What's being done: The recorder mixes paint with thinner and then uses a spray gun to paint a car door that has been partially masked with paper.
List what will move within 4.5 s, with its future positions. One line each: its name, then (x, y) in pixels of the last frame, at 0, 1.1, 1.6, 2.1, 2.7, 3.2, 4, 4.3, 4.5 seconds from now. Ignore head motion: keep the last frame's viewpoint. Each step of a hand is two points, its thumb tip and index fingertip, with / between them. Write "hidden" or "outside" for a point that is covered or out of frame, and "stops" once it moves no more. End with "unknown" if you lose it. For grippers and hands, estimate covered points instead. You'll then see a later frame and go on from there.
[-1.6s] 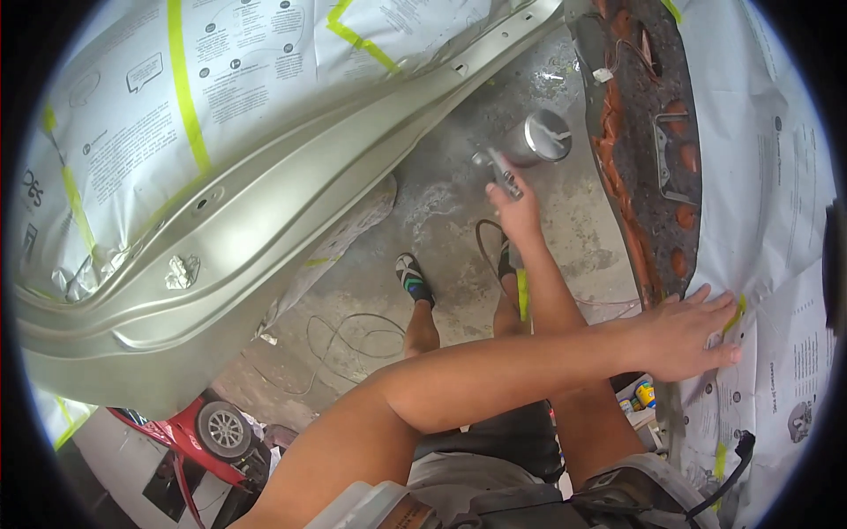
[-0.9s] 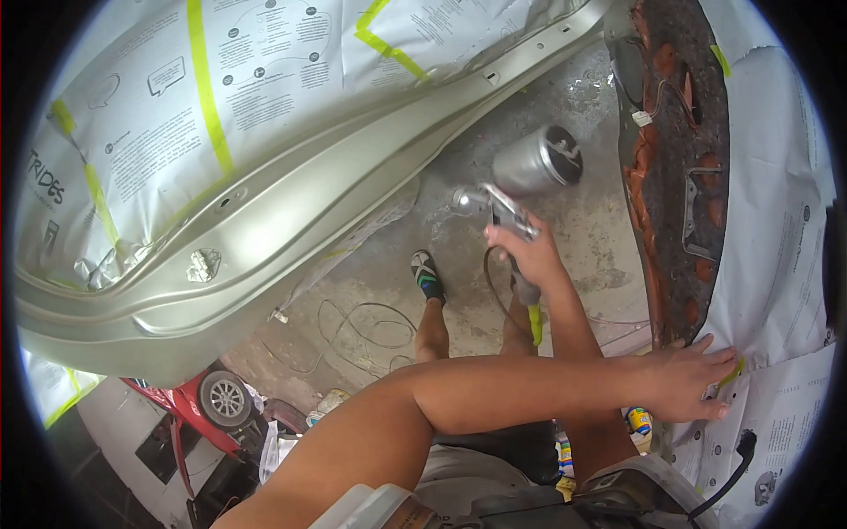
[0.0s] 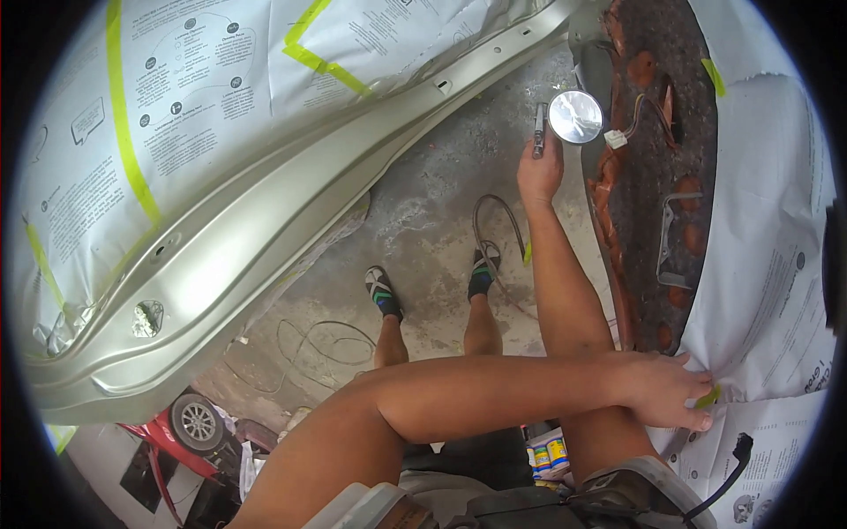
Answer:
metal spray gun with cup: (556, 126) (554, 101) (548, 144) (569, 138) (523, 195) (434, 275) (514, 185) (468, 230) (470, 236)
air hose with yellow tape: (527, 251) (531, 225) (538, 263) (521, 245) (478, 296) (453, 358) (456, 293) (462, 338) (455, 340)
paper-masked rear car door: (721, 251) (721, 246) (719, 251) (717, 255) (697, 288) (688, 292) (697, 294) (700, 294) (709, 295)
left hand: (703, 426)/(704, 387) (711, 424)/(718, 374) unknown
right hand: (530, 137)/(544, 124) (530, 112)/(546, 103) (521, 166)/(529, 141) (536, 142)/(559, 123) (483, 212)/(489, 199) (422, 308)/(419, 275) (486, 190)/(491, 184) (442, 253)/(443, 236) (441, 258)/(448, 238)

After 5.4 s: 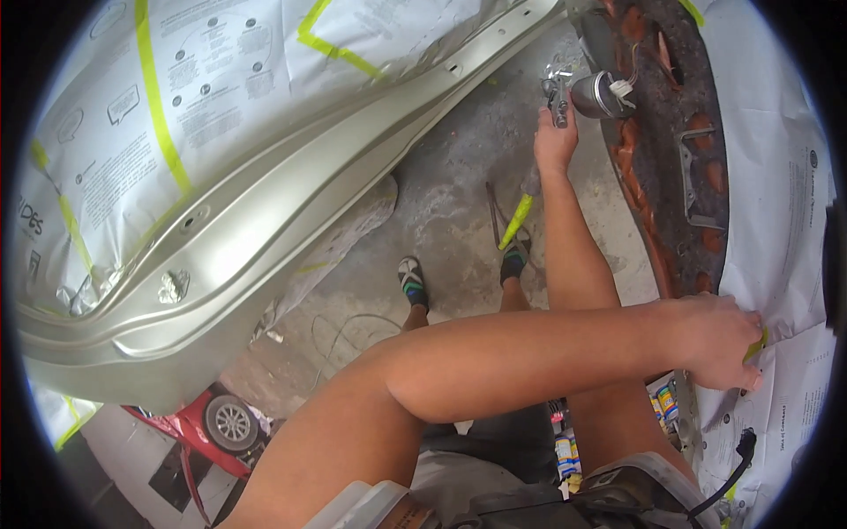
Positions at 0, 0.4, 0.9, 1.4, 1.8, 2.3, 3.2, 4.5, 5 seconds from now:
metal spray gun with cup: (576, 101) (489, 211) (489, 242) (490, 274) (492, 398) (391, 515) outside outside outside
air hose with yellow tape: (516, 221) (485, 356) (507, 405) (504, 424) (482, 495) outside outside hidden hidden
paper-masked rear car door: (735, 218) (734, 247) (759, 343) (714, 516) hidden hidden hidden hidden hidden
left hand: (749, 384)/(742, 341) (738, 422)/(736, 381) unknown
right hand: (542, 107)/(565, 91) (456, 243)/(461, 232) (462, 294)/(462, 263) (454, 317)/(462, 288) (437, 424)/(443, 388) outside/(362, 491) outside/(248, 493) outside/(261, 512) outside/(278, 500)

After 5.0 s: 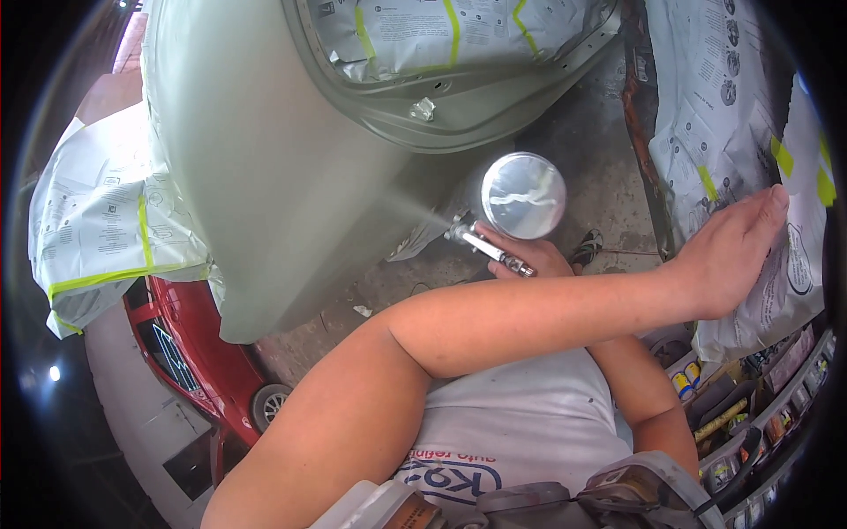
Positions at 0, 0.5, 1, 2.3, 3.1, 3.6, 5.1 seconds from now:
metal spray gun with cup: (506, 222) (540, 219) (548, 214) (501, 80) (450, 50) (532, 108) (609, 248)
air hose with yellow tape: hidden hidden hidden (589, 234) (557, 211) (591, 240) hidden
paper-masked rear car door: (728, 152) (726, 155) (729, 165) (714, 145) (716, 151) (717, 151) (752, 141)
left hand: (775, 191)/(771, 201) (776, 188)/(769, 203) (782, 193)/(777, 219) (785, 207)/(764, 207) (785, 213)/(773, 230) (786, 191)/(777, 243) (787, 237)/(770, 198)
right hand: (480, 224)/(479, 184) (516, 223)/(515, 194) (540, 231)/(542, 210) (488, 119)/(484, 116) (443, 78)/(440, 86) (518, 133)/(518, 134) (585, 274)/(586, 255)

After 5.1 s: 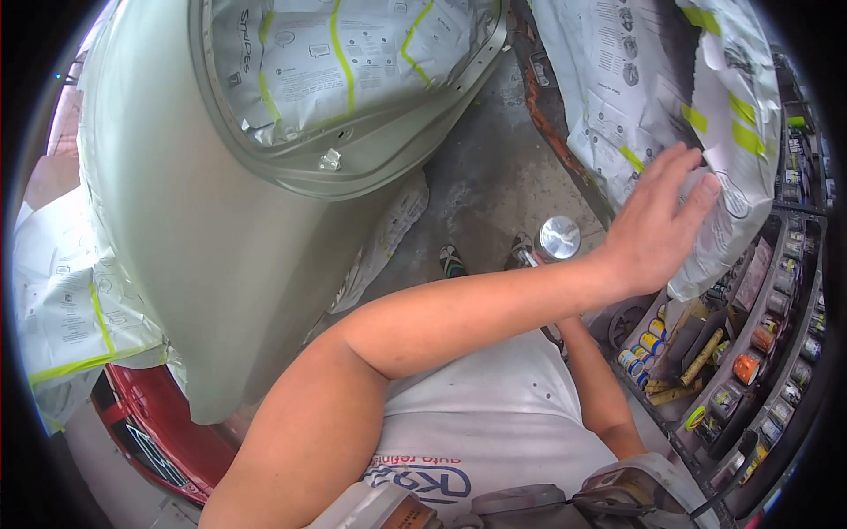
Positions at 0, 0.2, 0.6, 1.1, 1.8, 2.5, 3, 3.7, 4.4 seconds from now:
metal spray gun with cup: (549, 245) (550, 298) (595, 311) (593, 299) (614, 243) (679, 99) (665, 28) outside outside
air hose with yellow tape: hidden hidden hidden (568, 378) (591, 356) (685, 195) (691, 45) (680, 19) (641, 12)
paper-masked rear car door: (662, 112) (654, 112) (588, 120) (470, 112) (397, 47) outside stops
left hand: (709, 182)/(687, 155) (670, 146)/(656, 117) (527, 127)/(550, 117) (260, 124)/(348, 100) (184, 92)/(205, 103) (544, 75)/(532, 61) (602, 3)/(602, 14) (659, 13)/(659, 16) (624, 56)/(603, 56)
right hand: (533, 275)/(529, 258) (543, 298)/(549, 279) (579, 337)/(590, 319) (572, 317)/(585, 300) (593, 262)/(605, 244) (663, 109)/(661, 98) (662, 39)/(649, 29) outside outside

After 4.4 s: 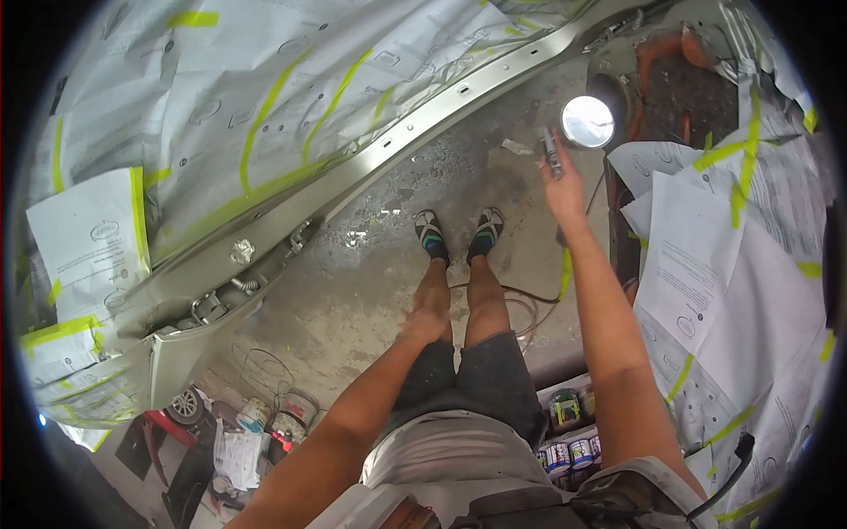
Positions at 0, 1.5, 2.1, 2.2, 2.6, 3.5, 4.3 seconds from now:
metal spray gun with cup: (569, 136) (442, 208) (606, 153) (613, 159) (593, 163) (548, 171) (436, 223)
air hose with yellow tape: (566, 271) (482, 274) (515, 205) (511, 199) (489, 205) (473, 231) (452, 299)
left hand: (457, 312)/(438, 284) (416, 299)/(396, 292) (354, 404)/(360, 396) (367, 449)/(372, 443) (403, 476)/(403, 471) (430, 330)/(421, 317) (437, 259)/(441, 247)
right hand: (542, 161)/(555, 132) (433, 237)/(424, 208) (580, 142)/(583, 136) (579, 140)/(581, 134) (568, 150)/(568, 142) (527, 162)/(525, 155) (421, 238)/(422, 233)

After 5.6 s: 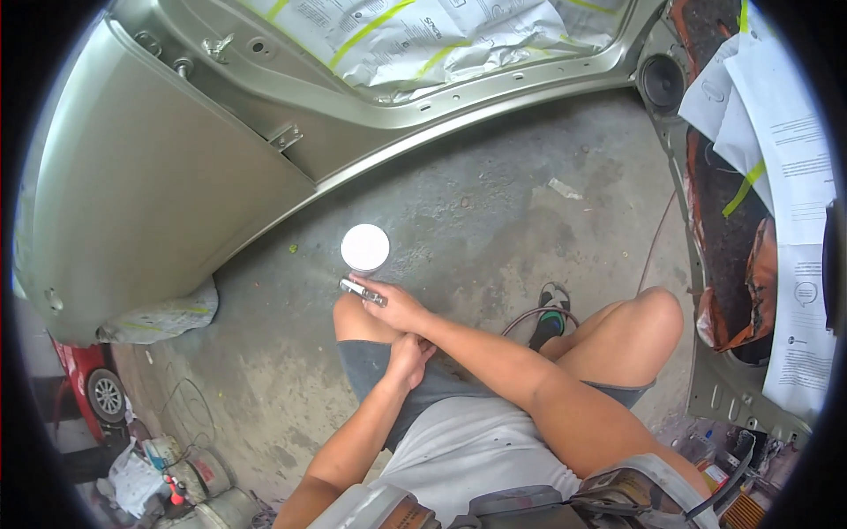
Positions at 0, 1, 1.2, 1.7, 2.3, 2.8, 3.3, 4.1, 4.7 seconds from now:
metal spray gun with cup: (364, 270) (636, 138) (632, 147) (611, 112) (457, 193) (458, 168) (391, 51) hidden outside
air hose with yellow tape: (529, 315) (563, 221) (561, 240) (572, 241) (531, 317) (509, 333) (523, 348) (454, 104) (612, 259)
left hand: (421, 326)/(428, 321) (371, 374)/(343, 348) (370, 366)/(344, 340) (375, 338)/(354, 312) (469, 307)/(477, 307) (474, 302)/(479, 303) (481, 301)/(486, 304) (478, 298)/(485, 300) (423, 312)/(419, 301)
right hand: (365, 299)/(355, 271) (610, 138)/(630, 130) (608, 152)/(628, 142) (581, 125)/(590, 113) (447, 243)/(439, 207) (427, 223)/(391, 176) (402, 160)/(359, 96) unknown

